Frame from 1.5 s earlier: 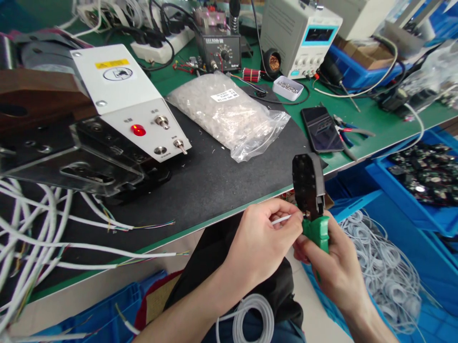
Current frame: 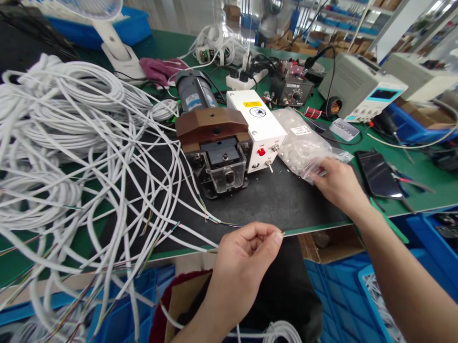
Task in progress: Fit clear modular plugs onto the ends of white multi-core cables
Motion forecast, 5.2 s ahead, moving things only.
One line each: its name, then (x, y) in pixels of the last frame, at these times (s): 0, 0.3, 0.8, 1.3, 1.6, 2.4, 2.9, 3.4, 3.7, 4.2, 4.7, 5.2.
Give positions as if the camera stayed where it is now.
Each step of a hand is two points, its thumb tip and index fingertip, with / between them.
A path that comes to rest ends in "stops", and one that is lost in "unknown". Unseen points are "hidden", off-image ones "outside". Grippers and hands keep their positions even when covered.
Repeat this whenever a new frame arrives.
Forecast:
coiled white cable: (279, 332) (275, 330) outside outside outside outside outside outside outside outside outside outside
clear modular plug: hidden (339, 181) (293, 243) (298, 252) (297, 254) (298, 256) (302, 257) (300, 255) (299, 256) (298, 264) (298, 272) (297, 276)
left hand: (281, 233)/(282, 242) (282, 232)/(283, 245) (290, 240)/(291, 254) (293, 247)/(294, 260) (292, 249)/(293, 261) (297, 251)/(300, 268) (294, 251)/(296, 268) (294, 254)/(300, 273) (291, 259)/(300, 273) (293, 263)/(301, 279) (294, 275)/(301, 284) (295, 279)/(303, 284)
right hand: (309, 171)/(310, 172) (325, 180)/(328, 184) (295, 251)/(294, 255) (294, 260)/(296, 250) (293, 267)/(294, 256) (298, 263)/(292, 248) (306, 266)/(304, 252) (301, 264)/(300, 249) (301, 264)/(301, 249) (304, 271)/(299, 261) (306, 283)/(298, 276) (306, 287)/(298, 281)

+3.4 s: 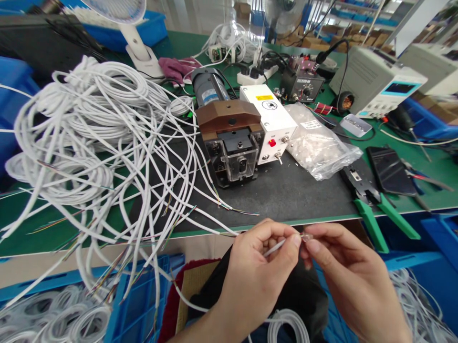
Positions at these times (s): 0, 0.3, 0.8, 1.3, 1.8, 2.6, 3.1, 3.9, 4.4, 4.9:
coiled white cable: (286, 322) (287, 323) (287, 323) (289, 327) (289, 331) (282, 330) (279, 336) (274, 341) (269, 341) outside
clear modular plug: (306, 237) (305, 238) (304, 242) (304, 249) (303, 252) (297, 249) (282, 225) (274, 225) stops
left hand: (300, 234)/(306, 251) (297, 239)/(306, 251) (300, 242)/(307, 257) (300, 251)/(307, 260) (301, 255)/(309, 259) (300, 256)/(286, 263) (273, 234)/(280, 228) (284, 235)/(276, 219) (284, 232)/(277, 220) (283, 240)/(275, 216)
right hand: (307, 244)/(307, 232) (307, 245)/(307, 232) (310, 249)/(305, 239) (312, 259)/(304, 249) (311, 263)/(304, 254) (302, 257)/(300, 242) (280, 249)/(278, 238) (280, 257)/(277, 270) (276, 257)/(273, 268) (274, 255)/(271, 257)

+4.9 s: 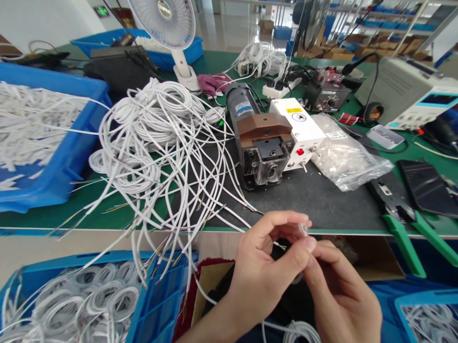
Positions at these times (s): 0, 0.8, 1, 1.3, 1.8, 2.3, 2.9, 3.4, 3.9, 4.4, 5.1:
coiled white cable: (300, 331) (296, 332) (296, 332) (296, 332) (297, 333) (295, 331) (291, 331) (283, 313) (287, 310) (284, 304) (294, 322)
clear modular plug: (303, 229) (301, 231) (301, 232) (300, 233) (298, 234) (296, 232) (270, 191) (268, 185) stops
left hand: (314, 241)/(306, 218) (302, 225)/(306, 228) (303, 227)/(306, 230) (302, 228)/(306, 231) (300, 228)/(303, 229) (290, 229)/(300, 217) (285, 251)/(288, 271) (281, 238)/(292, 243) (281, 234)/(292, 238) (276, 231)/(286, 236) (282, 240)/(289, 252)
right hand: (302, 255)/(300, 256) (297, 260)/(298, 265) (297, 260)/(298, 266) (296, 261)/(296, 267) (296, 259)/(297, 264) (296, 259)/(295, 263) (273, 202)/(273, 224) (271, 192)/(273, 212) (271, 190)/(273, 210) (268, 183)/(266, 200) (271, 190)/(270, 208)

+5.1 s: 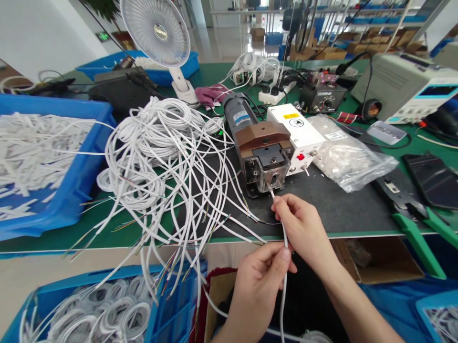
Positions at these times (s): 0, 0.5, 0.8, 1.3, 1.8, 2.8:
coiled white cable: (309, 336) outside outside hidden hidden hidden
clear modular plug: (270, 189) (320, 260) (346, 325) outside hidden hidden
left hand: (290, 248)/(298, 260) (314, 277)/(307, 246) (350, 339)/(352, 313) unknown
right hand: (274, 197)/(275, 215) (332, 291)/(335, 324) outside unknown

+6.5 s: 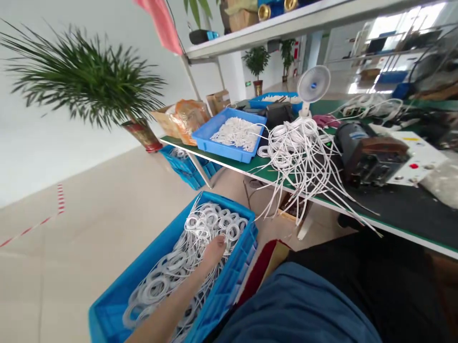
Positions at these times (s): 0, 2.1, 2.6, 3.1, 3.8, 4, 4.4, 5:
coiled white cable: hidden (304, 120) (350, 88) (400, 293) outside outside outside outside

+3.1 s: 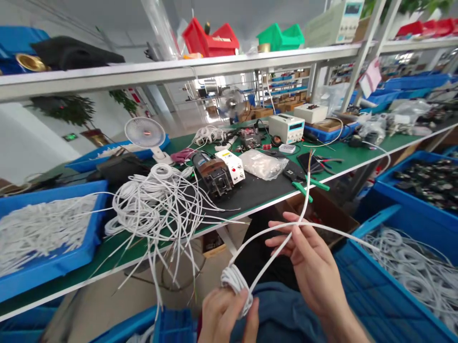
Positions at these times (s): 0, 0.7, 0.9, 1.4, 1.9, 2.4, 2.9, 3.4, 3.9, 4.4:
coiled white cable: (237, 286) (293, 261) (286, 265) (276, 236) (259, 274) (269, 295) (257, 292) (255, 293) stops
left hand: (241, 298)/(244, 293) (258, 290)/(260, 276) (253, 265)/(257, 251) (273, 244)/(279, 232) (252, 232)/(262, 226) (246, 230)/(262, 224) (247, 243)/(259, 249) (244, 250)/(258, 263) (243, 253)/(257, 262) (244, 257)/(255, 265)
right hand: (294, 224)/(283, 215) (292, 232)/(284, 237) (283, 241)/(278, 246) (262, 279)/(250, 292) (268, 292)/(259, 276) (272, 266)/(269, 252) (278, 255)/(274, 247) (253, 251)/(249, 250) (252, 250)/(252, 257) (254, 250)/(254, 251)

